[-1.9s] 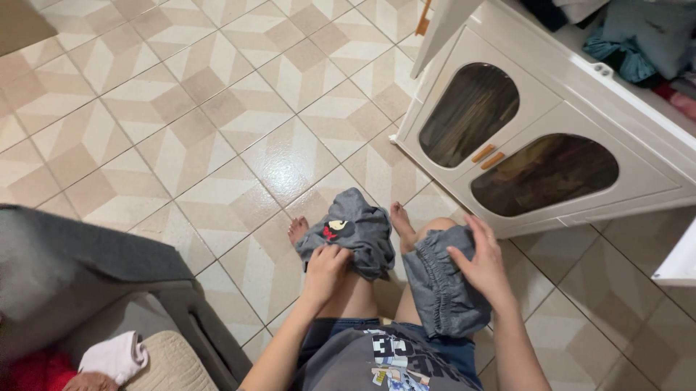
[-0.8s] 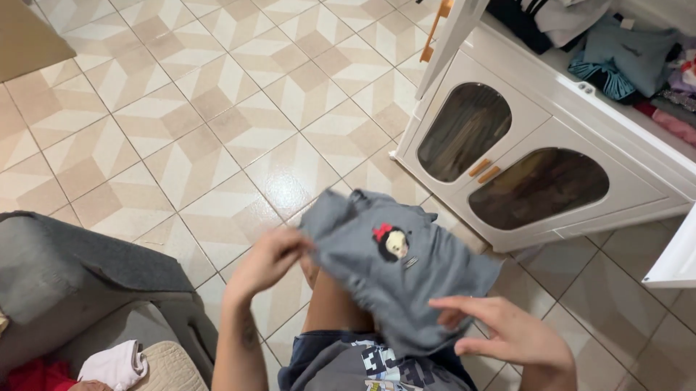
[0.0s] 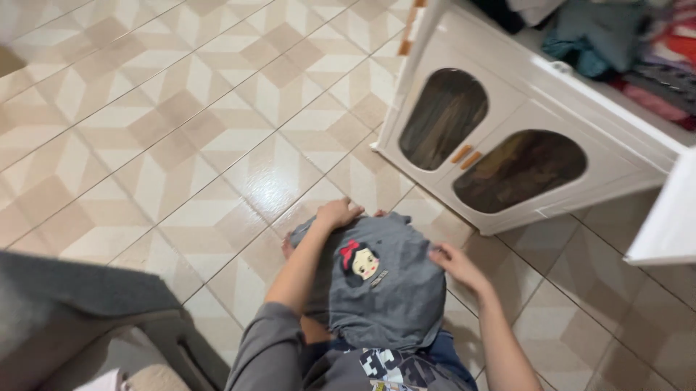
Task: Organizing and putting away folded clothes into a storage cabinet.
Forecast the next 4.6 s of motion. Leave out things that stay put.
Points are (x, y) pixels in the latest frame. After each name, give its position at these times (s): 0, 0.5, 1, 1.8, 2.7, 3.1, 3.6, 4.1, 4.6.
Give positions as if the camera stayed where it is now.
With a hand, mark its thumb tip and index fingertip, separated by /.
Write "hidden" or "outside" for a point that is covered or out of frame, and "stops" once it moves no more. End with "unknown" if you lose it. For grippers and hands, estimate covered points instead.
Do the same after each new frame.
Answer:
gray Snow White T-shirt: (375, 280) (386, 282) (386, 172) (369, 262) (371, 274) (367, 279) (378, 270) (394, 275) (387, 259)
gray elastic-waist shorts: (426, 327) (426, 327) (426, 327) (426, 327) (426, 327) (407, 228) (433, 205) hidden (303, 272)
left hand: (363, 210)/(347, 204) (361, 209)/(358, 205) (275, 91)/(258, 78) (309, 213)/(304, 219) (289, 265)/(293, 261) (404, 233)/(388, 210) (403, 207)/(394, 197) (316, 201)/(308, 192) (287, 254)/(274, 251)
right hand: (430, 254)/(428, 250) (471, 296)/(468, 291) (522, 149)/(540, 129) (423, 210)/(422, 207) (452, 276)/(452, 269) (428, 280)/(447, 258) (447, 267)/(457, 261) (445, 253)/(453, 241) (417, 230)/(422, 214)

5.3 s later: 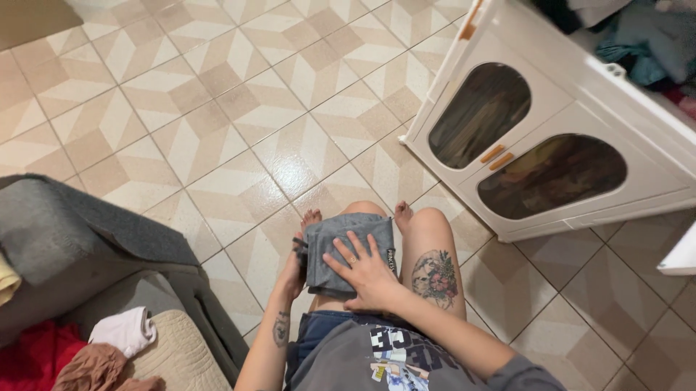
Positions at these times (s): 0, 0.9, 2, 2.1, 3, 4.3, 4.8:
gray Snow White T-shirt: (348, 253) (495, 192) (631, 70) (633, 91) (642, 61) outside (670, 16)
white Adidas garment: hidden outside outside outside (694, 26) outside outside
left hand: (293, 234)/(314, 230) (483, 177)/(469, 164) outside (657, 38)/outside (611, 50)/(597, 75) (621, 58)/(624, 50) (606, 78)/(617, 62)
right hand: (347, 305)/(326, 253) (537, 195)/(503, 192) outside/(664, 59) outside/(664, 63) (662, 78)/(690, 29) outside outside

